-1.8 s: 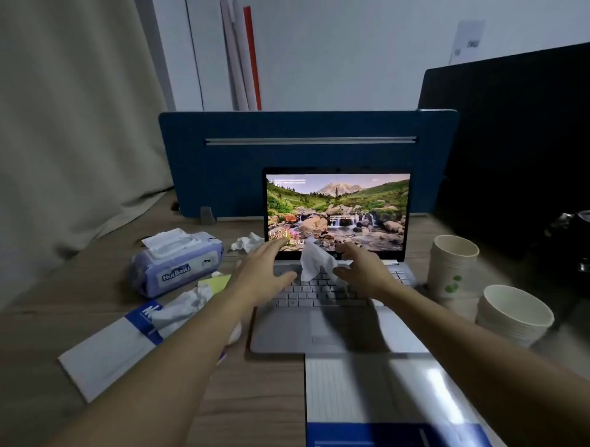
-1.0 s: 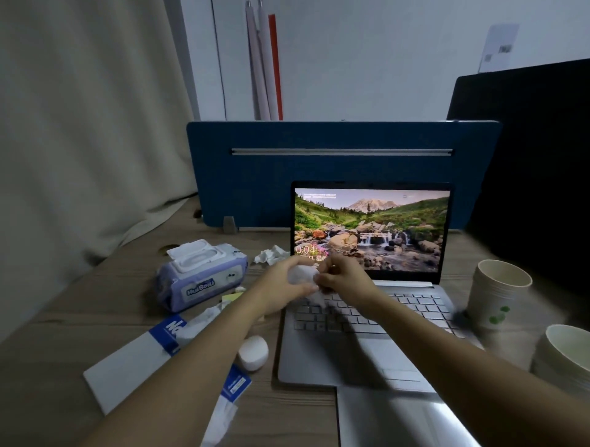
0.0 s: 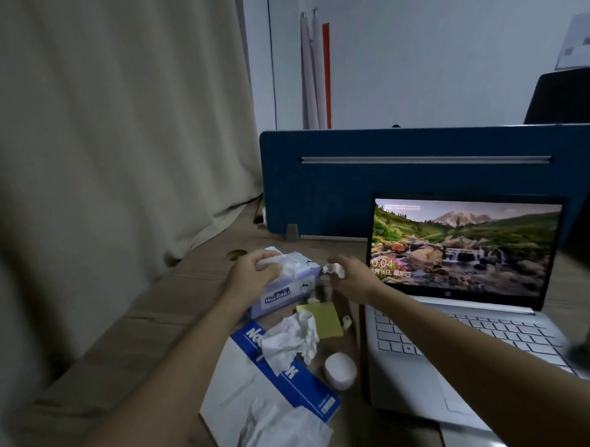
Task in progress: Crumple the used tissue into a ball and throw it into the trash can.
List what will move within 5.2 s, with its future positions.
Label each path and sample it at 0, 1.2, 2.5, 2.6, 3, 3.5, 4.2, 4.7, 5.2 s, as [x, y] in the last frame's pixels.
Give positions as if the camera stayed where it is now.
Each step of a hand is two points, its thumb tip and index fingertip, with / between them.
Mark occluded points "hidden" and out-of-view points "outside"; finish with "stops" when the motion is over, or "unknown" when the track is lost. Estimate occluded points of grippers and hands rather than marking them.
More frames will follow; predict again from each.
crumpled white tissue: [281, 265] [279, 269] [243, 327] [245, 328] [234, 323] [233, 327] [232, 330] [246, 338] [233, 340]
crumpled white tissue: [289, 341] [289, 341] [283, 343] [278, 344] [260, 324] [254, 332] [249, 336] [250, 339] hidden
large white tissue: [284, 428] [284, 428] [284, 428] [284, 428] [284, 428] [284, 428] [284, 428] [284, 428] outside
left hand: [278, 264]/[281, 257] [269, 279]/[275, 266] [238, 324]/[244, 312] [239, 327]/[243, 312] [235, 325]/[239, 306] [236, 330]/[247, 311] [248, 336]/[248, 316] [234, 336]/[248, 321] [198, 311]/[246, 321]
right hand: [330, 278]/[329, 259] [335, 273]/[334, 270] [291, 345]/[285, 322] [295, 338]/[287, 332] [271, 327]/[272, 328] [264, 337]/[259, 338] [281, 342]/[250, 340] [291, 351]/[271, 349] outside/[262, 441]

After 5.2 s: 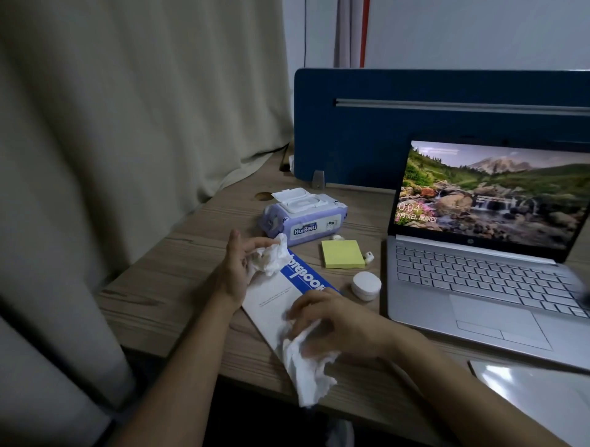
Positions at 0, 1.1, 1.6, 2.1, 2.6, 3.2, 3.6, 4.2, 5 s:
crumpled white tissue: [267, 257] [274, 261] [283, 265] [432, 339] outside outside outside outside outside
large white tissue: [309, 367] [275, 275] hidden hidden hidden hidden hidden hidden hidden
left hand: [239, 228]/[279, 244] [278, 258]/[274, 240] [282, 256]/[285, 247] [428, 323]/[438, 288] outside outside outside outside outside
right hand: [302, 349]/[292, 333] [312, 266]/[298, 253] [358, 269]/[345, 255] [462, 338]/[456, 300] outside outside outside outside outside

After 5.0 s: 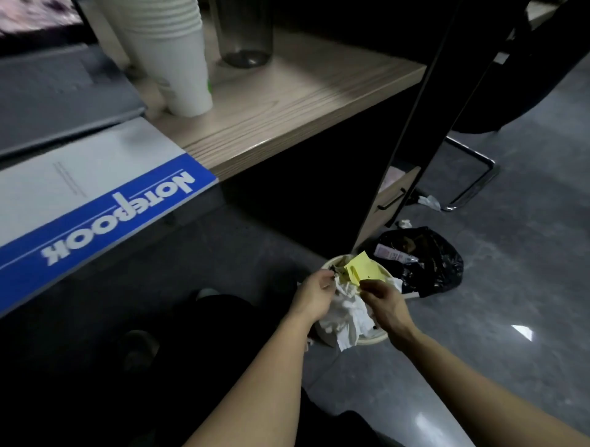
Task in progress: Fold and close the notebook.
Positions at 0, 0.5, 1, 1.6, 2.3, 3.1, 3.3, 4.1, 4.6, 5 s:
blue and white notebook: [92, 203] [92, 203] [92, 203] [139, 178] [12, 195] outside outside outside outside outside
left hand: [331, 285]/[333, 272] [282, 241]/[283, 223] [126, 154]/[127, 114] [53, 269]/[42, 206] outside unknown
right hand: [363, 292]/[361, 282] [318, 243]/[315, 234] [228, 157]/[226, 151] [150, 174]/[144, 178] outside unknown

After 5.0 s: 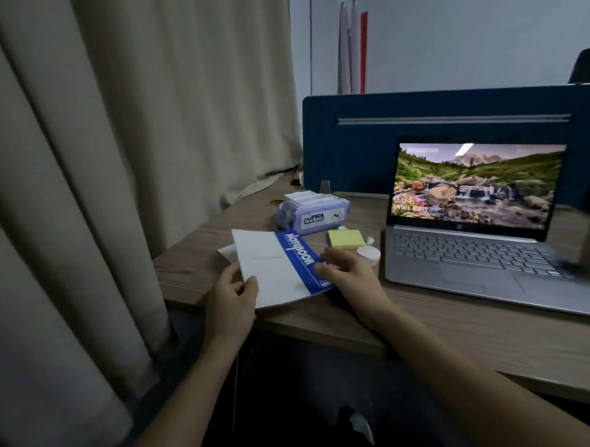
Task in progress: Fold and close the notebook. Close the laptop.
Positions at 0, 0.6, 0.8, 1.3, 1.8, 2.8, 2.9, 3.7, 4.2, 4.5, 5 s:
blue and white notebook: [281, 267] [275, 263] [264, 266] stops
silver HP laptop: [468, 230] [468, 230] [468, 230] [468, 230] [468, 230] [492, 229] [493, 235] [489, 263] [474, 246] [457, 227] [448, 211]
left hand: [251, 277]/[243, 261] [248, 275]/[258, 265] [280, 270]/[290, 263] [407, 242]/[413, 232] [410, 235]/[410, 219] [389, 236]/[390, 225] [388, 240]/[389, 227] [406, 256]/[399, 246] [422, 263]/[419, 248] [412, 241]/[412, 231] [408, 221]/[407, 216]
right hand: [315, 265]/[322, 248] [318, 269]/[315, 252] [337, 263]/[330, 249] [480, 263]/[474, 246] [463, 202]/[472, 174] [495, 177]/[516, 167] [497, 190]/[518, 181] [483, 298]/[485, 272] [472, 273]/[467, 252] [455, 250]/[454, 235] [445, 229]/[441, 218]

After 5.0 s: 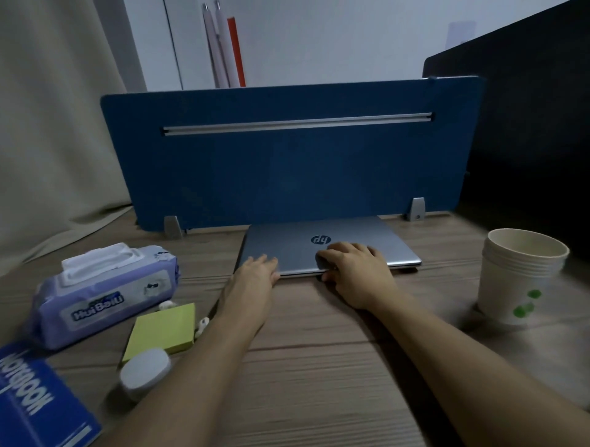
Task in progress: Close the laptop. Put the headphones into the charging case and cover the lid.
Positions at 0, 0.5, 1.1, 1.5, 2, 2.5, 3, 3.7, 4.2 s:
white earbud charging case: [146, 372] [146, 372] [146, 372] [145, 375] [170, 359] [271, 321] [282, 317] [281, 327] [282, 316]
left hand: [274, 268]/[276, 258] [274, 283]/[277, 272] [221, 376]/[239, 339] [143, 394]/[120, 338] [175, 372]/[165, 329] [270, 335]/[266, 292] [268, 329]/[271, 298] [270, 340]/[265, 319] [277, 324]/[279, 298]
right hand: [324, 271]/[318, 254] [321, 286]/[320, 266] [286, 387]/[299, 340] [212, 400]/[226, 360] [206, 323]/[211, 293] [323, 311]/[314, 305] [303, 315]/[294, 299] [310, 310]/[298, 303] [285, 310]/[282, 305]

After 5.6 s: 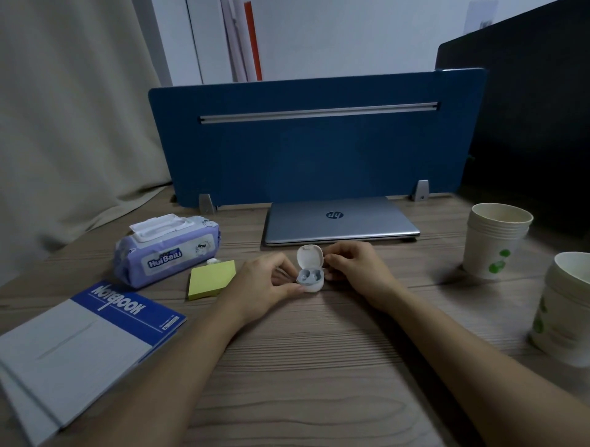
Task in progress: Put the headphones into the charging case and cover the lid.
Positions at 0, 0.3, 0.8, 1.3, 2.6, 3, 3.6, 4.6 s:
white earbud: hidden hidden [245, 274] [289, 256] [303, 274] stops
white earbud: [213, 262] [213, 262] [213, 262] [213, 262] [216, 260] [229, 254] [251, 244] [315, 275]
left hand: [306, 289]/[298, 277] [292, 283]/[286, 269] [249, 276]/[250, 258] [294, 264]/[294, 254] [221, 256]/[219, 248] [230, 260]/[232, 259] [258, 251]/[256, 237] [303, 251]/[302, 233]
right hand: [329, 256]/[319, 259] [329, 255]/[324, 253] [338, 254]/[332, 248] [339, 253]/[333, 248] [339, 253]/[332, 248] [336, 252]/[329, 247] [337, 252]/[330, 247] [340, 258]/[326, 245]

